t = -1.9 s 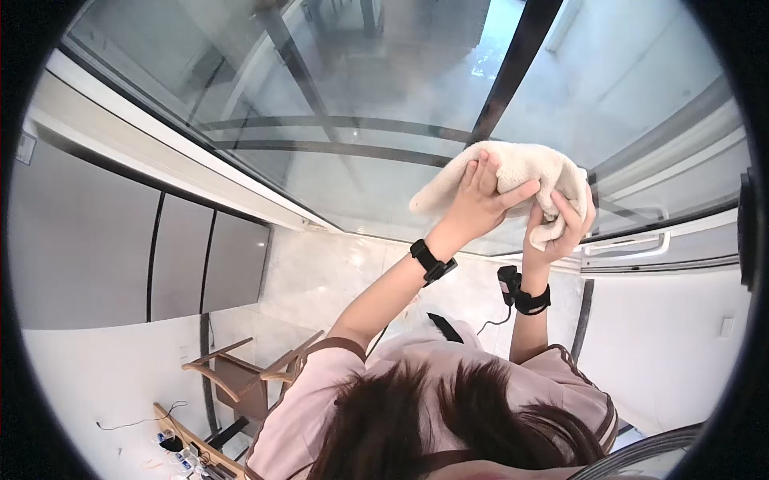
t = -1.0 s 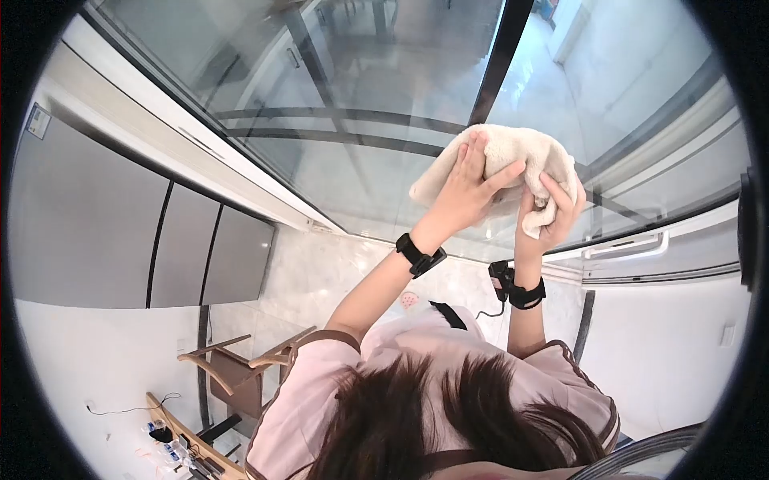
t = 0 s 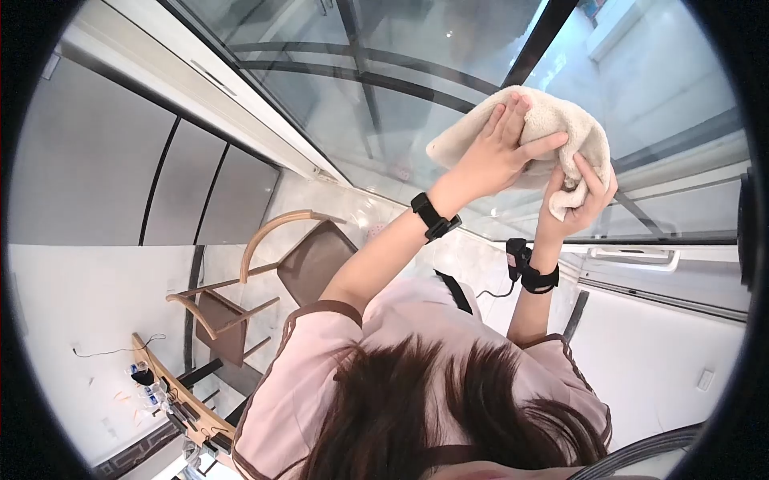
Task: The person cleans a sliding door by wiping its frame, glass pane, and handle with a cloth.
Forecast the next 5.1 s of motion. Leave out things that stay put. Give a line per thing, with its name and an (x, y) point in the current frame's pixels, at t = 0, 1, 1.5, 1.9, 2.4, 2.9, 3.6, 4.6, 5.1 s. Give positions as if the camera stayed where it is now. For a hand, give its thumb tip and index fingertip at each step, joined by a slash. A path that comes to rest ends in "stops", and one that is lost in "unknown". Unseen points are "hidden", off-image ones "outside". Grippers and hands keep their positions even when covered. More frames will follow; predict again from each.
cream cleaning cloth: (535, 132) (510, 146) (632, 148) (619, 176) (608, 178) (598, 175) (572, 168) (491, 152) (412, 160)
left hand: (522, 155)/(560, 143) (493, 163)/(531, 159) (617, 159)/(662, 166) (615, 196)/(655, 210) (605, 192)/(647, 201) (582, 186)/(619, 188) (533, 164)/(567, 159) (472, 148)/(487, 151) (405, 162)/(402, 154)
right hand: (560, 162)/(579, 153) (526, 173)/(539, 171) (652, 175)/(673, 184) (635, 200)/(652, 213) (626, 200)/(643, 206) (615, 196)/(632, 197) (579, 189)/(591, 186) (489, 164)/(498, 169) (409, 169)/(413, 166)

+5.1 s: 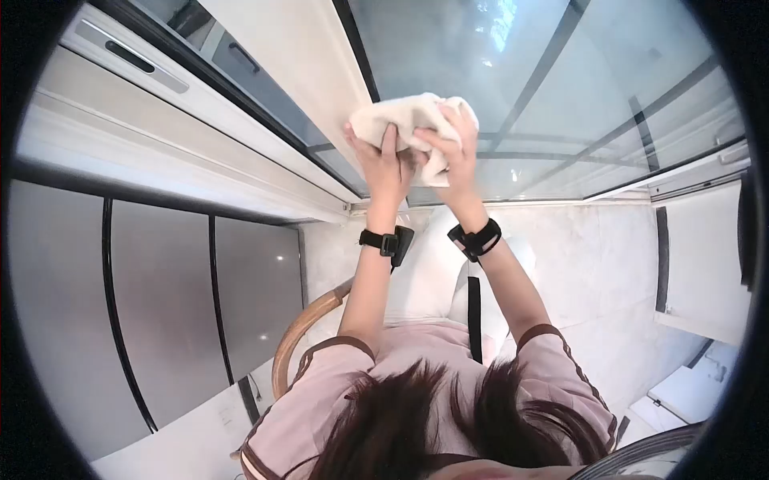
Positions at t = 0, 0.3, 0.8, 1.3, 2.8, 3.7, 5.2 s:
cream cleaning cloth: (413, 126) (372, 117) (328, 120) (333, 138) (418, 134) (481, 137) (486, 146)
left hand: (405, 144)/(388, 122) (397, 128)/(317, 120) (348, 127)/(281, 120) (340, 153)/(293, 132) (427, 148)/(401, 115) (477, 149)/(483, 118) (468, 158)/(484, 136)
right hand: (417, 145)/(420, 130) (366, 144)/(358, 120) (328, 146)/(313, 123) (340, 155)/(331, 132) (446, 141)/(459, 119) (505, 150)/(528, 133) (506, 166)/(521, 152)

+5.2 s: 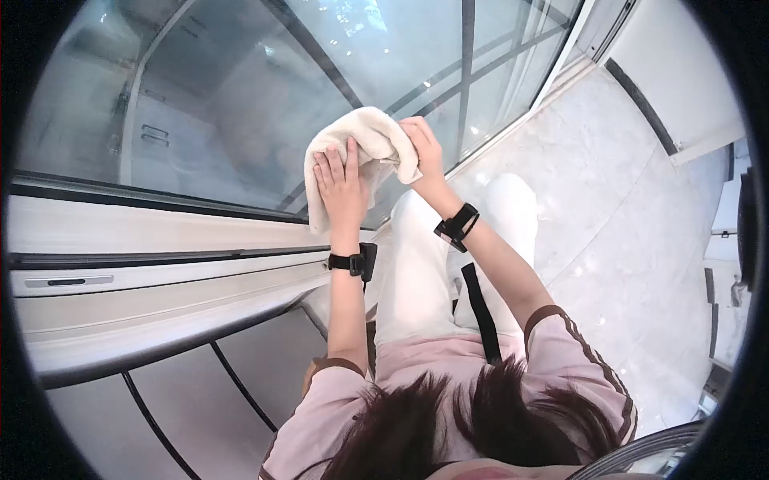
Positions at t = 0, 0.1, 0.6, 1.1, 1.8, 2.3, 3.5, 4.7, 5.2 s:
cream cleaning cloth: (361, 148) (358, 151) (368, 146) (396, 151) (368, 169) (407, 131) (439, 131) (409, 136) (453, 130)
left hand: (360, 167)/(352, 140) (357, 171)/(354, 145) (363, 167)/(374, 134) (409, 154)/(429, 126) (360, 197)/(359, 176) (397, 153)/(414, 125) (403, 184)/(396, 159) (392, 196)/(387, 194) (413, 164)/(413, 159)
right hand: (392, 151)/(394, 128) (391, 154)/(395, 131) (395, 149)/(410, 129) (422, 153)/(445, 136) (378, 199)/(379, 166) (419, 149)/(435, 121) (426, 136)/(471, 113) (416, 148)/(422, 112) (459, 121)/(483, 112)

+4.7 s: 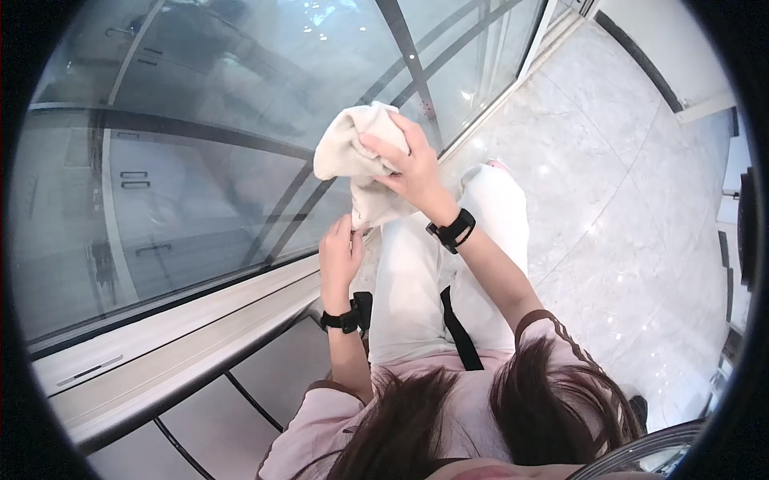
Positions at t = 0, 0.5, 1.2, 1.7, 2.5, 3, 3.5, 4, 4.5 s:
cream cleaning cloth: (365, 156) (420, 134) (354, 161) (407, 134) (261, 263) (217, 295) (214, 315) (247, 308) (240, 313)
left hand: (361, 225)/(354, 223) (376, 188)/(375, 182) (323, 228)/(320, 217) (361, 195)/(360, 185) (271, 294)/(275, 282) (249, 330)/(251, 315) (246, 332)/(250, 319) (260, 311)/(266, 303) (255, 322)/(256, 312)
right hand: (375, 170)/(368, 133) (428, 118)/(458, 101) (360, 173)/(366, 127) (416, 120)/(449, 97) (269, 266)/(229, 270) (221, 302)/(176, 311) (217, 325)/(180, 345) (254, 317)/(224, 326) (243, 320)/(213, 333)

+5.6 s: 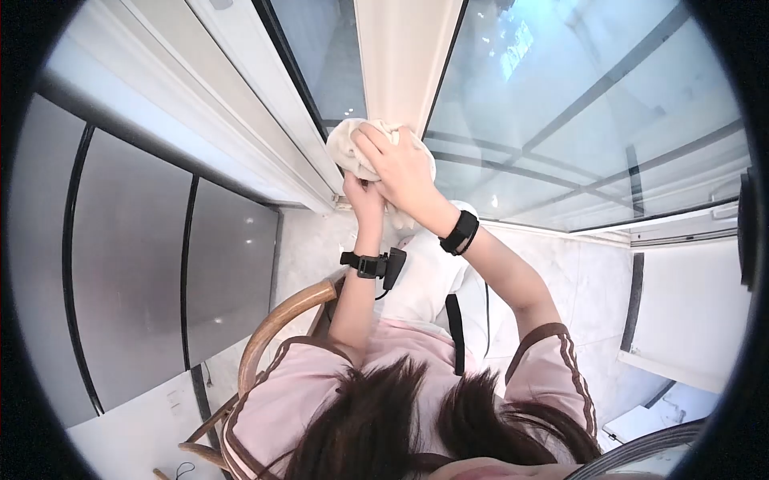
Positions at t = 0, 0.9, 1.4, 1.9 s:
cream cleaning cloth: (370, 150) (427, 136) (454, 137) (451, 168)
left hand: (376, 169)/(369, 158) (378, 162)/(379, 168) (388, 160)/(392, 166) (404, 167)/(401, 177)
right hand: (379, 168)/(358, 136) (445, 151)/(428, 116) (476, 146)/(484, 109) (476, 173)/(480, 140)

